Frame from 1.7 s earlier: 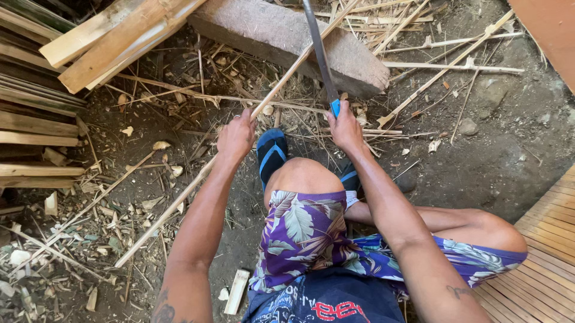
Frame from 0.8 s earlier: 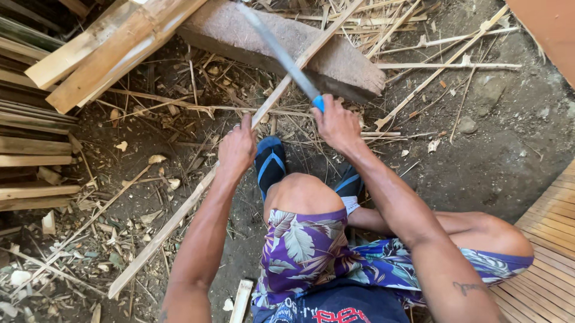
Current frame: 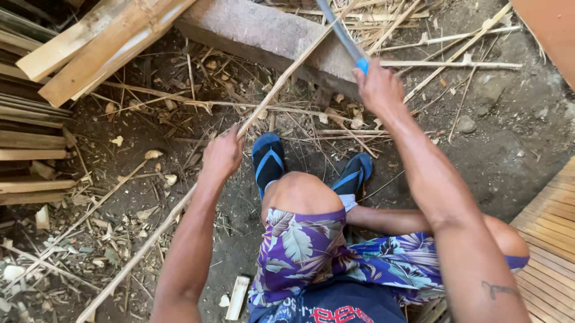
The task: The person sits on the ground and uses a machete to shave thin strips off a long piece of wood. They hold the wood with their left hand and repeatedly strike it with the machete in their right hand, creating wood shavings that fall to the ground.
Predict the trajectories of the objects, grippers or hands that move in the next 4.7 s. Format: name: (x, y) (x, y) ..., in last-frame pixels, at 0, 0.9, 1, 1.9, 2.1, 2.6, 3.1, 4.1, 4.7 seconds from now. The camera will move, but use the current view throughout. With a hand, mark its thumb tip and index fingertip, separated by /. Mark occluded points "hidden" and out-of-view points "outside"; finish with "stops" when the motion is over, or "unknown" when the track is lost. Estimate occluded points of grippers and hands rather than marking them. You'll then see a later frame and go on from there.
machete with blue handle: (340, 31) (300, 52) (258, 117) (263, 104) (316, 57) (386, 16) (247, 137) (274, 97) (267, 87)
long narrow bamboo strip: (229, 146) (224, 161) (222, 164) (234, 159) (225, 176) (217, 182) (236, 153) (228, 178) (237, 156)
left hand: (243, 139)/(236, 126) (212, 186)/(205, 179) (212, 187)/(205, 176) (242, 169)/(239, 158) (229, 192)/(225, 183) (207, 217)/(199, 203) (240, 158)/(230, 150) (218, 200)/(214, 182) (242, 163)/(237, 156)
right hand: (356, 69)/(370, 71) (327, 99)/(349, 91) (309, 131)/(322, 121) (306, 130)/(322, 120) (339, 92)/(353, 90) (391, 52)/(401, 61) (295, 145)/(309, 132) (320, 122)/(335, 108) (312, 122)/(328, 111)

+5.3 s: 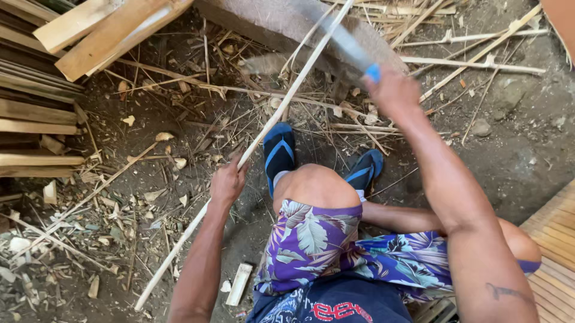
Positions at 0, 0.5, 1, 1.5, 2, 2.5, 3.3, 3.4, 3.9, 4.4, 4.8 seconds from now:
machete with blue handle: (343, 38) (414, 7) (289, 76) (356, 34) (282, 99) (361, 28) (306, 68) (288, 119) (351, 46) (298, 89) (324, 69)
long narrow bamboo strip: (250, 151) (241, 160) (256, 142) (249, 153) (255, 147) (250, 142) (253, 146) (254, 154) (234, 156) stops
left hand: (249, 163)/(243, 151) (225, 187)/(219, 174) (267, 137)/(264, 135) (247, 170)/(244, 159) (249, 163)/(245, 154) (254, 150)/(243, 127) (266, 147)/(266, 149) (262, 151)/(262, 154) (226, 179)/(225, 183) (230, 171)/(226, 160) (223, 182)/(220, 174)
right hand: (361, 79)/(378, 85) (412, 42)/(430, 49) (327, 114)/(347, 109) (369, 73)/(389, 75) (327, 130)/(339, 116) (374, 70)/(393, 71) (337, 118)/(355, 107) (339, 130)/(349, 110) (380, 86)/(395, 85) (339, 120)/(359, 110) (366, 112)/(384, 98)

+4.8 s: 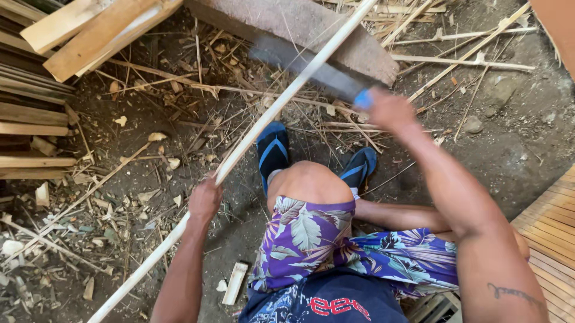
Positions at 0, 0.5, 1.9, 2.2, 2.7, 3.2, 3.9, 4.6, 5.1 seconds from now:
machete with blue handle: (316, 70) (298, 75) (270, 118) (302, 58) (361, 31) (350, 39) (303, 95) (277, 128) (321, 43)
long narrow bamboo strip: (230, 161) (242, 157) (246, 152) (235, 158) (243, 163) (257, 144) (256, 155) (256, 157) (263, 160)
left hand: (218, 183)/(215, 175) (250, 166)/(236, 154) (242, 159)/(242, 145) (228, 177)/(227, 163) (235, 193)/(223, 171) (285, 123)/(277, 112) (258, 157)/(253, 157) (264, 157)/(260, 160) (269, 163)/(267, 166)
right hand: (358, 111)/(375, 97) (331, 122)/(349, 117) (319, 134)/(334, 123) (338, 105)/(358, 92) (375, 73)/(391, 62) (366, 85)/(378, 86) (358, 114)/(370, 106) (320, 136)/(334, 123) (350, 93)/(369, 91)

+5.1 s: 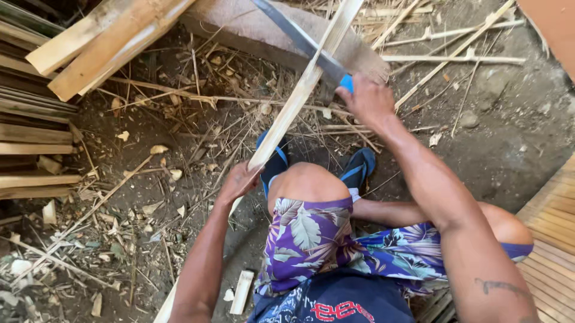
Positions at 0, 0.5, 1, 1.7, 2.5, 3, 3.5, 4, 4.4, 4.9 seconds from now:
machete with blue handle: (305, 43) (404, 8) (344, 31) (331, 41) (269, 114) (422, 10) (266, 115) (241, 102) (251, 100) (343, 11)
long narrow bamboo strip: (257, 161) (244, 168) (232, 180) (238, 176) (242, 173) (239, 175) (229, 169) (201, 177) (199, 182) (157, 224)
left hand: (263, 165)/(262, 168) (243, 183)/(237, 185) (241, 182)/(230, 178) (243, 181)/(241, 166) (250, 176)/(238, 169) (241, 183)/(231, 174) (239, 169)/(233, 161) (230, 161)/(232, 161) (231, 162)/(231, 159) (236, 155)/(219, 134)
right hand: (337, 91)/(357, 88) (404, 35)/(413, 46) (364, 71)/(367, 65) (347, 84)/(365, 84) (318, 137)/(332, 124) (408, 35)/(414, 49) (315, 138)/(329, 123) (287, 134)/(300, 121) (296, 122)/(312, 110) (362, 62)/(378, 61)

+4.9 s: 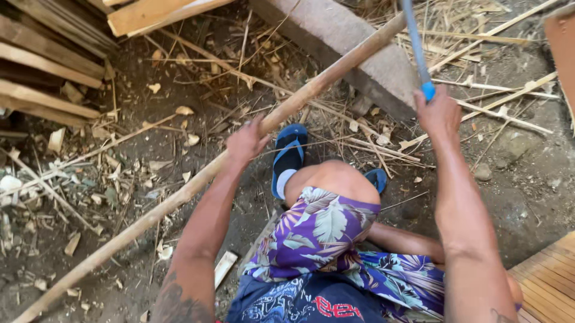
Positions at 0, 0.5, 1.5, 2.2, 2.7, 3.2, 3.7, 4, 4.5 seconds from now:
machete with blue handle: (416, 43) (378, 62) (317, 113) (364, 100) (451, 138) (427, 108) (395, 100) (406, 92) (413, 101)
long narrow bamboo strip: (211, 170) (172, 210) (101, 188) (164, 170) stops
wide pale bamboo slat: (153, 11) (153, 11) (153, 11) (153, 11) (153, 11) (153, 11) outside (325, 46) (309, 56)
thin bamboo offcut: (301, 99) (301, 99) (301, 99) (319, 145) (347, 70) (471, 100) stops
left hand: (269, 140)/(261, 115) (244, 152)/(251, 129) (265, 137)/(258, 105) (279, 154)/(277, 135) (309, 90)/(314, 81) (334, 51)/(338, 25) (176, 9)/outside (223, 112)/(225, 98) (215, 126)/(217, 107)
right hand: (417, 93)/(431, 97) (379, 115)/(394, 114) (324, 176)/(330, 174) (349, 156)/(354, 158) (410, 162)/(414, 165) (399, 143)/(408, 136) (375, 137)/(380, 129) (379, 135)/(383, 128) (379, 145)/(379, 141)

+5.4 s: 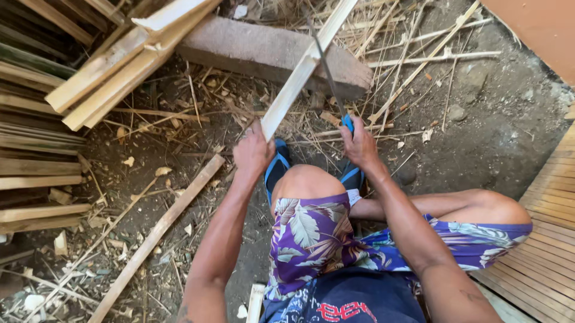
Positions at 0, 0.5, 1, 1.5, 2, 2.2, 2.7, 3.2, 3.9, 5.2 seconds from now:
machete with blue handle: (329, 77) (263, 99) (291, 81) (258, 119) (274, 72) (287, 75) (296, 45) (318, 37) (255, 135) (303, 45)
wide pale bamboo slat: (301, 74) (300, 73) (297, 74) (302, 73) (291, 80) (293, 75) (286, 92) (266, 121) (250, 147) (235, 153)
left hand: (271, 141)/(256, 124) (268, 146)/(252, 138) (258, 152)/(244, 142) (257, 158)/(242, 147) (243, 171)/(231, 159) (244, 167)/(231, 158) (269, 146)/(244, 123) (245, 182)/(222, 155) (240, 169)/(231, 160) (225, 196)/(209, 180)
right hand: (342, 128)/(348, 121) (308, 128)/(320, 121) (324, 107)/(340, 98) (314, 123)/(321, 121) (318, 103)/(334, 94) (314, 106)/(328, 103) (323, 78)/(337, 76) (343, 77)/(358, 75) (316, 119)/(323, 108) (317, 101)/(332, 95)

